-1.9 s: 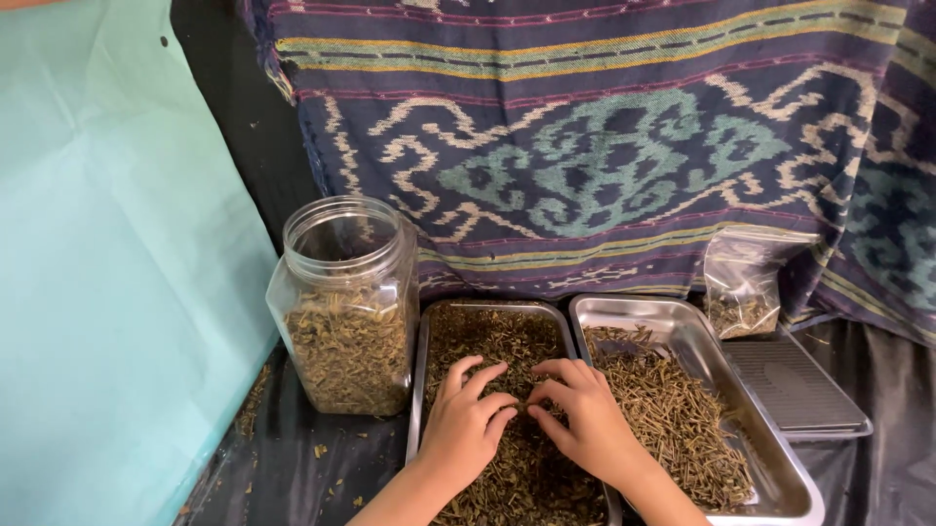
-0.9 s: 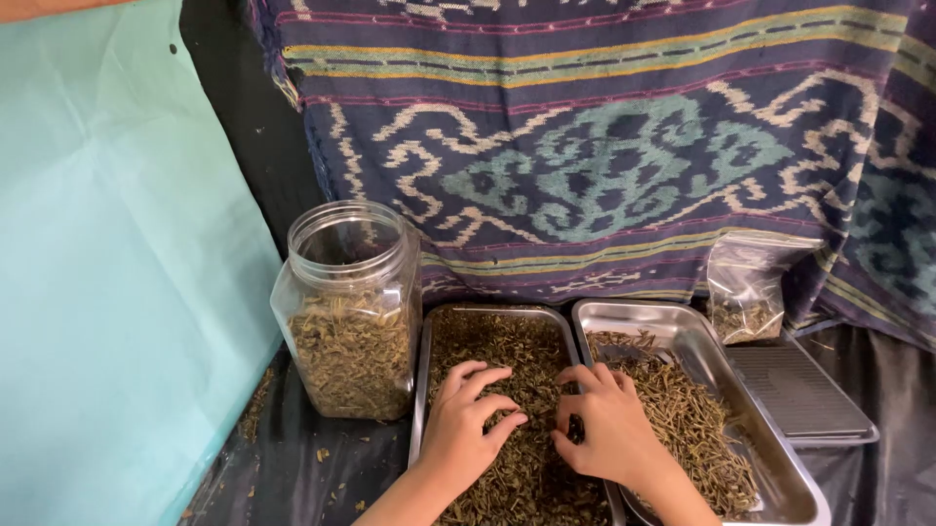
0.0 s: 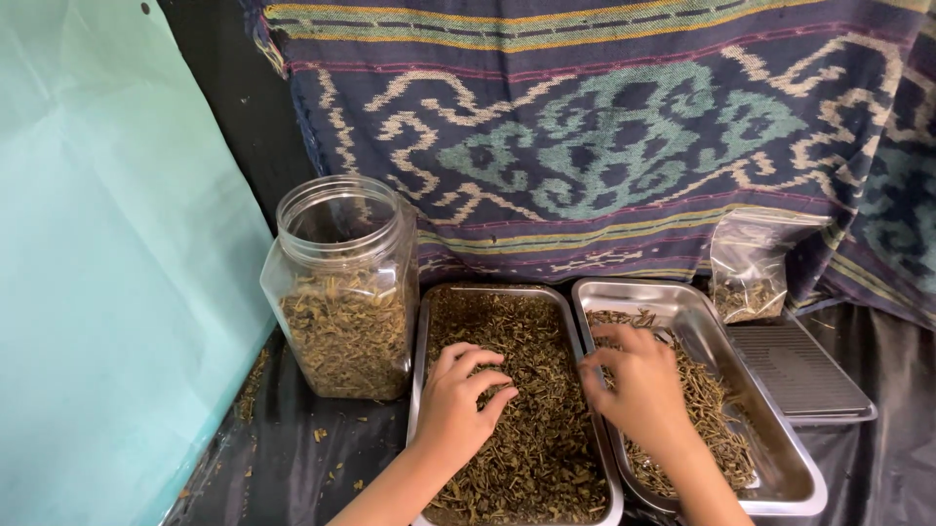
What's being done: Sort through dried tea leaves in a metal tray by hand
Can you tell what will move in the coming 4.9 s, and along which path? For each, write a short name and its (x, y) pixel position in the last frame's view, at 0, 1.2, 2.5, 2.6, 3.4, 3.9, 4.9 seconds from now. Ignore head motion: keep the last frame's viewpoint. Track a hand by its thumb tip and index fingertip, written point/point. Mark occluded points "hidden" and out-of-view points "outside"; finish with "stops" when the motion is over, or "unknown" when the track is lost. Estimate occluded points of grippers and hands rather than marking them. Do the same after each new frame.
left hand: (516, 392)/(510, 381) (496, 364)/(485, 360) (492, 362)/(480, 361) (492, 362)/(481, 360) (480, 364)/(484, 354) (476, 359)/(482, 350) (472, 352)/(476, 347)
right hand: (589, 378)/(584, 371) (507, 407)/(501, 392) (509, 423)/(511, 409) (512, 420)/(514, 407) (574, 373)/(575, 352) (505, 351)/(505, 344) (483, 400)/(487, 400)

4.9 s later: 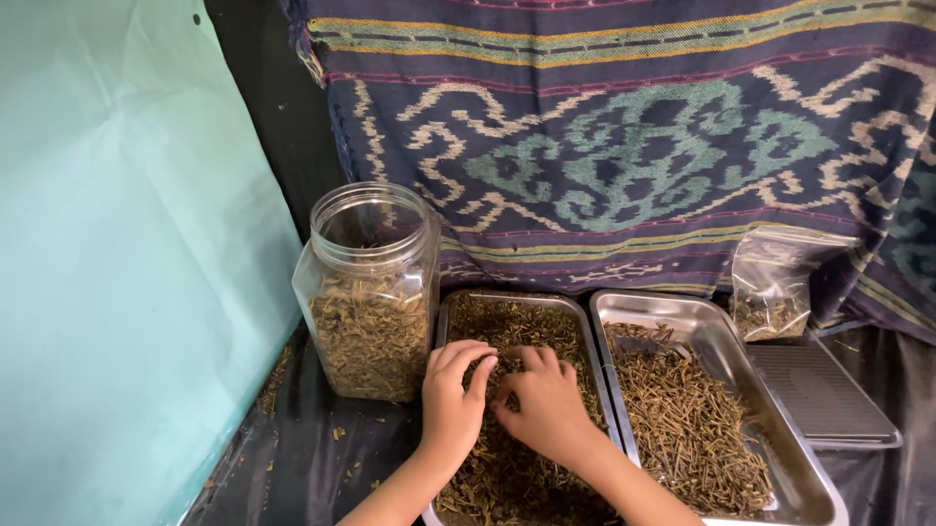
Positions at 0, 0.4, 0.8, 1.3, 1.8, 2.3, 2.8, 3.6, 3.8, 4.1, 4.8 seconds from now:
left hand: (491, 358)/(495, 353) (502, 366)/(503, 357) (510, 372)/(506, 364) (517, 377)/(505, 371) (531, 400)/(533, 387) (535, 403)/(537, 391) (533, 400)/(535, 386) (539, 400)/(532, 396) stops
right hand: (499, 406)/(503, 406) (545, 384)/(548, 388) (581, 374)/(576, 374) (588, 392)/(579, 360) (554, 406)/(553, 395) (565, 395)/(555, 369) (549, 403)/(548, 398) (545, 397)/(542, 398) stops

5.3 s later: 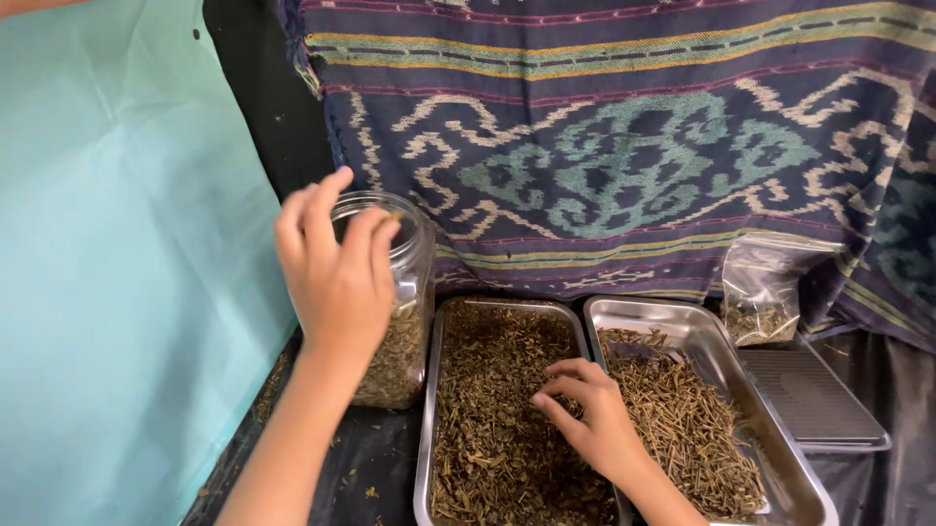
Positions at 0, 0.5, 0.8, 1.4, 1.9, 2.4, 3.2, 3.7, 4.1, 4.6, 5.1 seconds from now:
left hand: (388, 213)/(378, 215) (379, 231)/(370, 232) (403, 222)/(400, 211) (561, 405)/(547, 374) (548, 396)/(547, 388) (540, 388)/(539, 388) (508, 392)/(507, 388) (487, 497)/(462, 454) (508, 426)/(503, 422) (526, 422)/(518, 414) (521, 413)/(518, 405)
right hand: (536, 401)/(537, 399) (551, 401)/(558, 392) (552, 400)/(556, 398) (563, 375)/(556, 377) (554, 381)/(550, 383) (550, 385)/(549, 391) (627, 381)/(627, 369) (538, 446)/(539, 398) (535, 414)/(532, 394) (531, 419)/(528, 400) (587, 383)/(587, 372)

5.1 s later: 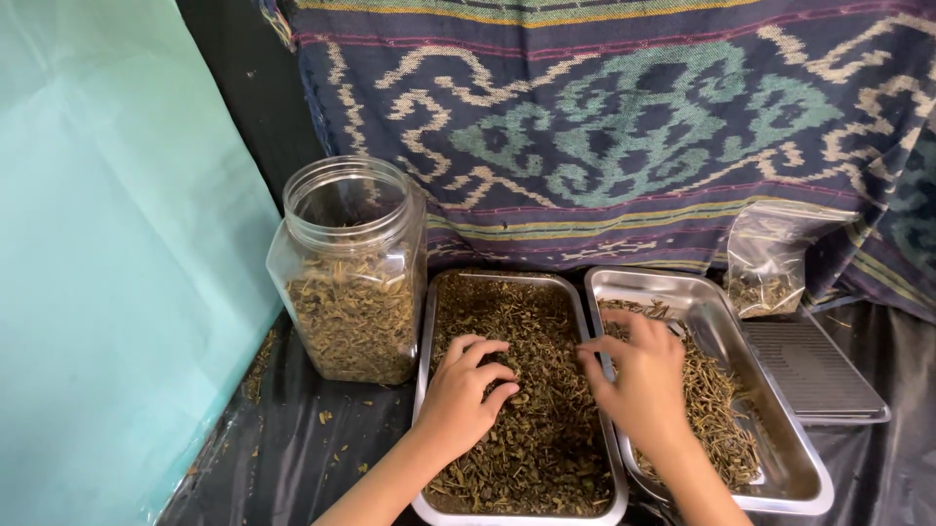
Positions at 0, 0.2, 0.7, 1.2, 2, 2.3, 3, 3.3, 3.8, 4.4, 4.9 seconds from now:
yellow-green dried tea leaf: hidden hidden hidden hidden (516, 369) (523, 376) (514, 361) (517, 310) (342, 194) hidden hidden
left hand: (516, 388)/(513, 380) (515, 385)/(516, 384) (518, 411)/(516, 391) (517, 398)/(513, 392) (514, 373)/(517, 373) (520, 380)/(523, 380) (512, 367)/(516, 363) (515, 312)/(511, 306) (334, 202)/(336, 196) (496, 399)/(468, 403) (487, 397)/(491, 399)
right hand: (584, 357)/(584, 347) (624, 370)/(619, 351) (567, 373)/(578, 349) (561, 376)/(571, 353) (521, 404)/(518, 376) (523, 397)/(527, 387) (614, 372)/(635, 350) (576, 367)/(595, 331) (562, 370)/(575, 337) (558, 378)/(569, 347) (539, 394)/(540, 369)

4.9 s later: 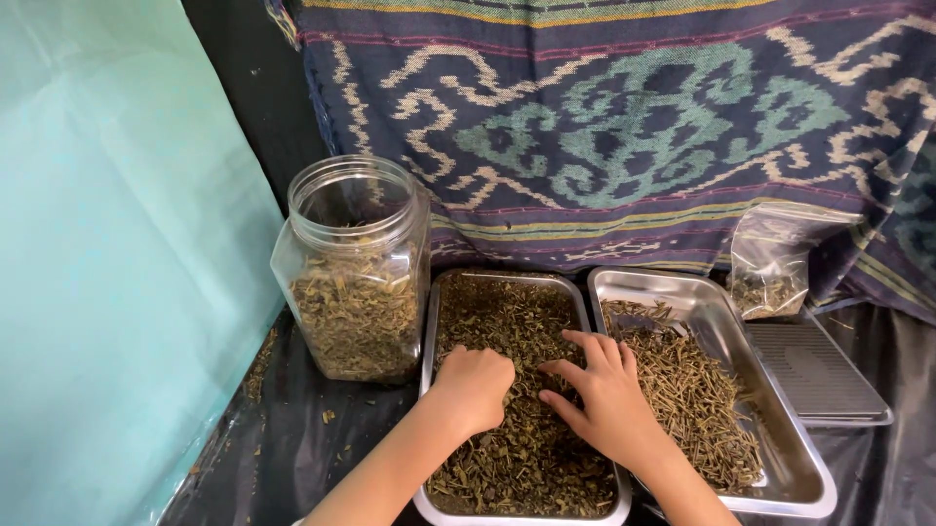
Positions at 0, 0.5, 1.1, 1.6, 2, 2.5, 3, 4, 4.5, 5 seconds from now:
tan dried tea leaf: hidden (509, 310) (343, 204) hidden hidden hidden hidden hidden hidden hidden
left hand: (490, 398)/(494, 400) (502, 317)/(497, 309) (342, 209)/(341, 213) (491, 276)/(483, 262) (480, 369)/(479, 360) (497, 354)/(497, 351) (532, 362)/(533, 359) (515, 369)/(516, 365) (539, 373)/(539, 375) (540, 382)/(535, 381)
right hand: (543, 396)/(544, 371) (541, 399)/(541, 372) (539, 402)/(541, 373) (538, 402)/(540, 375) (539, 404)/(541, 378) (538, 402)/(538, 375) (553, 378)/(554, 369) stops

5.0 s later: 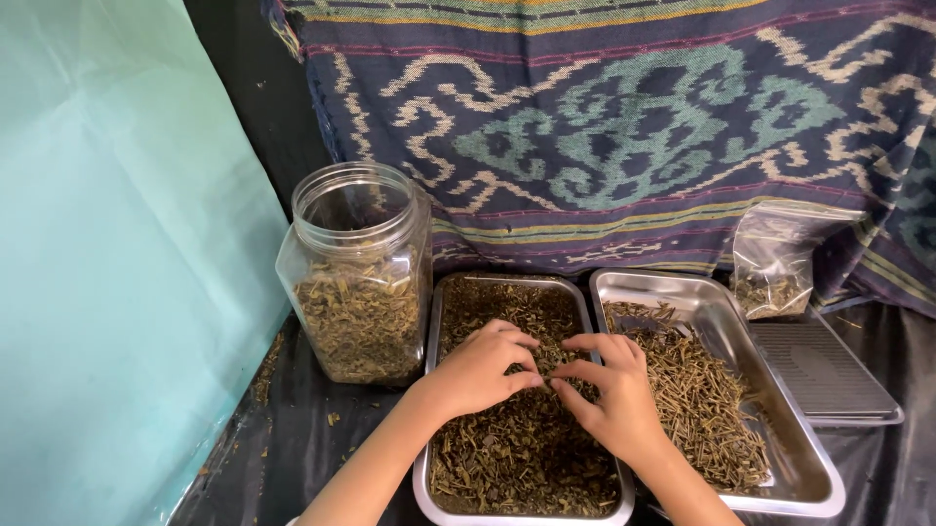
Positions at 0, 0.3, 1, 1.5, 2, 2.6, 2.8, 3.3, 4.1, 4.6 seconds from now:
left hand: (541, 383)/(536, 382) (531, 395)/(528, 392) (516, 408)/(488, 391) (527, 380)/(523, 377) (528, 382)/(522, 375) (530, 369)/(528, 371) (530, 363)/(528, 365) (538, 360)/(537, 360) (562, 361)/(565, 349) (565, 365)/(569, 348)
right hand: (555, 384)/(556, 379) (567, 381)/(565, 375) (634, 386)/(630, 374) (553, 381)/(543, 359) (557, 382)/(555, 376) (561, 380)/(558, 376) (555, 382)/(553, 375) (565, 369)/(561, 361) (567, 373)/(561, 363) (569, 365)/(551, 372)

